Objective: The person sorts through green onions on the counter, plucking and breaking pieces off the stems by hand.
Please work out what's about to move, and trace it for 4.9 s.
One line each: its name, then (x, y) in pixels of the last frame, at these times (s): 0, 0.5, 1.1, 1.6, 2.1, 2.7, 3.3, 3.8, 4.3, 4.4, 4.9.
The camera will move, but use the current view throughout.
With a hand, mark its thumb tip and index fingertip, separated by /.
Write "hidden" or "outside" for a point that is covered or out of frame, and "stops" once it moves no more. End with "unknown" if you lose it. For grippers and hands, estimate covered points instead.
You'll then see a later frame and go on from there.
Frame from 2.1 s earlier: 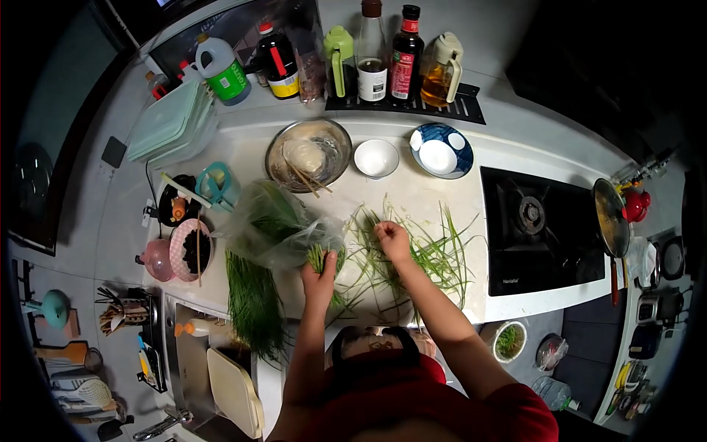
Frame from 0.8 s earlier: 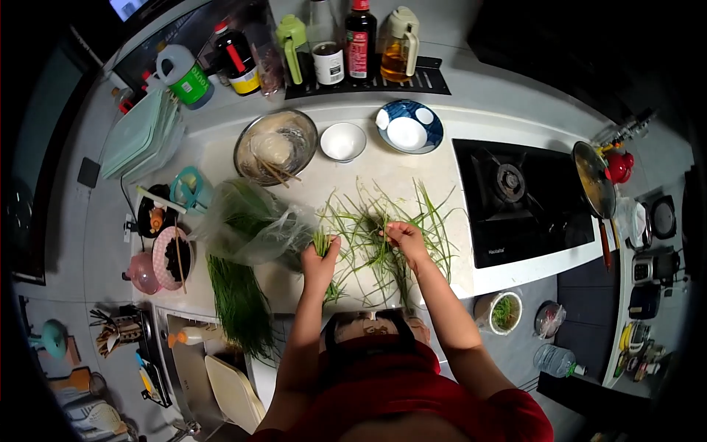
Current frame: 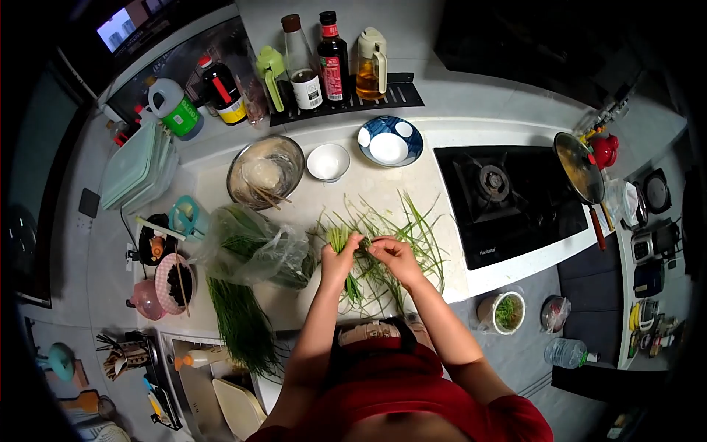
bunch of green onions: (338, 242) (348, 245) (321, 237) (327, 242) (343, 243) (329, 242) (334, 243) (341, 243) (304, 253) (302, 254) (298, 261)
left hand: (358, 239)/(359, 239) (365, 247)/(363, 247) (334, 230)/(331, 230) (346, 241)/(342, 239) (368, 245)/(364, 246) (337, 226)/(354, 236) (351, 247)/(348, 250) (362, 243)/(358, 242) (312, 240)/(322, 246) (309, 242)/(319, 246) (307, 250)/(312, 251)
right hand: (372, 251)/(371, 249) (373, 254)/(369, 253) (379, 257)/(373, 259) (381, 254)/(373, 256) (374, 257)/(368, 260) (379, 247)/(372, 251) (383, 238)/(376, 239) (374, 251)/(369, 250) (406, 261)/(406, 255) (408, 258)/(409, 250) (379, 262)/(377, 260)

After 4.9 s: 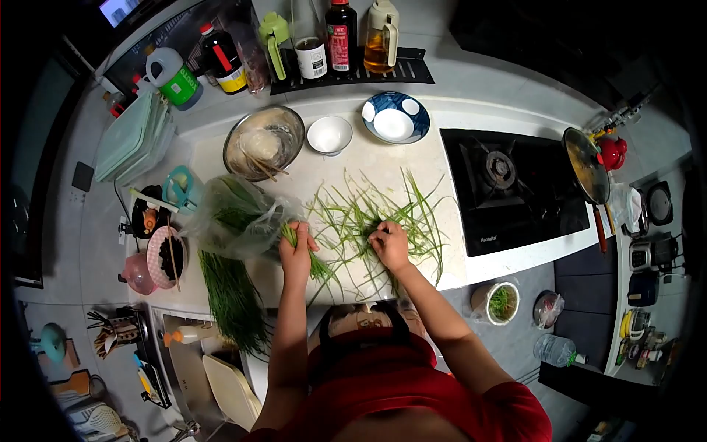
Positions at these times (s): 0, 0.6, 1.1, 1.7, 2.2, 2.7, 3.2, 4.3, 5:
bunch of green onions: (292, 236) (289, 238) (290, 245) (298, 246) (310, 236) (310, 231) (331, 216) (329, 215) (310, 231)
left hand: (302, 224)/(307, 226) (301, 230)/(299, 232) (301, 237)/(300, 238) (310, 240)/(307, 242) (325, 230)/(321, 236) (328, 224)/(326, 223) (353, 213)/(352, 214) (340, 216)/(331, 209) (322, 224)/(333, 235)
right hand: (376, 242)/(375, 239) (366, 229)/(361, 223) (386, 211)/(386, 208) (353, 225)/(354, 222) (350, 228)/(352, 221) (350, 213)/(348, 212) (364, 225)/(360, 225) (384, 233)/(378, 236) (369, 223)/(367, 224)

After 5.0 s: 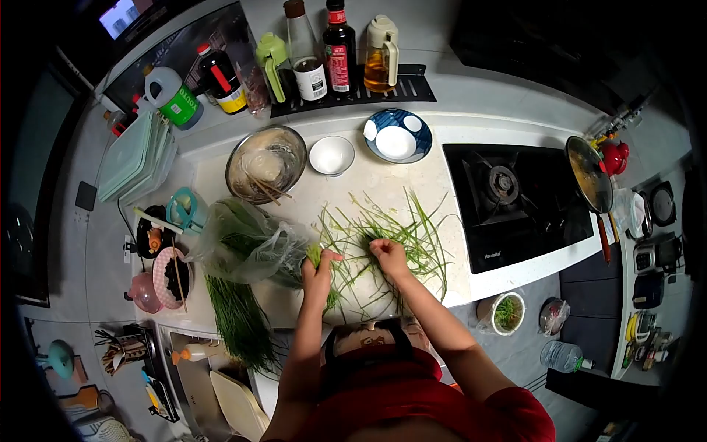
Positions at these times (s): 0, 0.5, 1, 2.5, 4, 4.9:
bunch of green onions: (315, 257) (300, 262) (325, 245) (296, 258) (337, 247) (337, 248)
left hand: (326, 250)/(338, 260) (311, 254)/(316, 252) (344, 237)/(340, 236) (305, 246)/(317, 248) (350, 241)/(345, 241) (360, 249)/(358, 251)
right hand: (374, 245)/(371, 246) (364, 234)/(370, 231) (354, 253)/(353, 249) (371, 226)/(373, 225) (375, 254)/(371, 253) (373, 255)/(365, 259)

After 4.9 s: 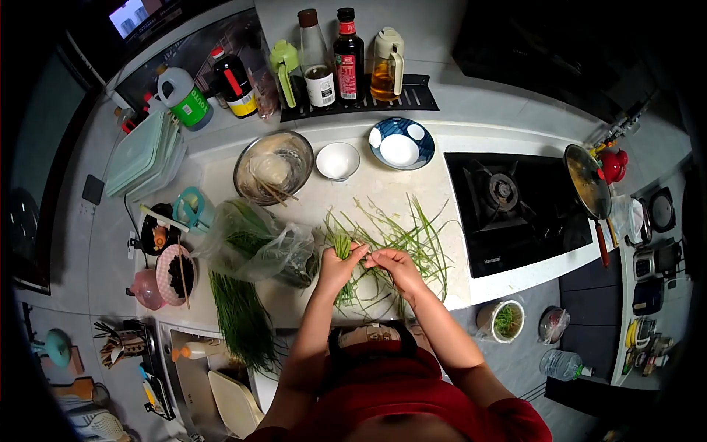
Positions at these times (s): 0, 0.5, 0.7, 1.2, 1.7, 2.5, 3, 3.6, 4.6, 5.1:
bunch of green onions: (342, 246) (343, 245) (330, 243) (337, 243) (357, 253) (313, 256) (324, 260) (315, 239) (321, 233) (351, 245)
few green onion stalks: hidden hidden hidden hidden hidden hidden (369, 245) (371, 248) (380, 263) (385, 268)
left hand: (364, 248)/(363, 251) (364, 249)/(361, 246) (352, 243)/(349, 241) (351, 244)/(344, 246) (375, 250)/(374, 255) (329, 245)/(330, 243) (346, 256)/(342, 251) (334, 232)/(331, 234) (338, 229)/(337, 230) (373, 247)/(367, 245)
right hand: (376, 254)/(369, 258) (383, 254)/(376, 262) (386, 257)/(380, 264) (392, 260)/(390, 261) (379, 261)/(374, 261) (409, 259)/(406, 251) (376, 255)/(376, 249) (400, 246)/(396, 237) (384, 256)/(378, 259) (386, 255)/(382, 257)

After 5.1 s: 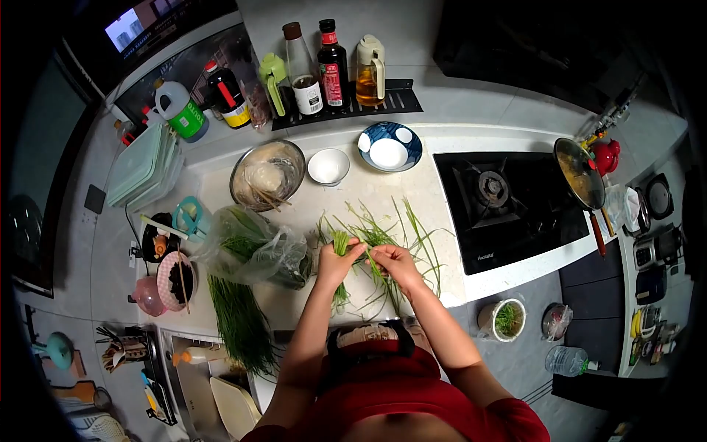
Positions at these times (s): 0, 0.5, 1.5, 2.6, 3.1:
bunch of green onions: (340, 244) (341, 246) (324, 244) (292, 237) (344, 244)
few green onion stalks: (374, 265) (379, 252) (352, 253) hidden hidden
left hand: (361, 245)/(356, 243) (358, 248)/(353, 246) (342, 236)/(346, 239) (306, 226)/(306, 223) (364, 238)/(366, 241)
right hand: (374, 252)/(371, 255) (378, 250)/(377, 250) (356, 251)/(351, 250) (430, 225)/(423, 225) (371, 248)/(360, 258)

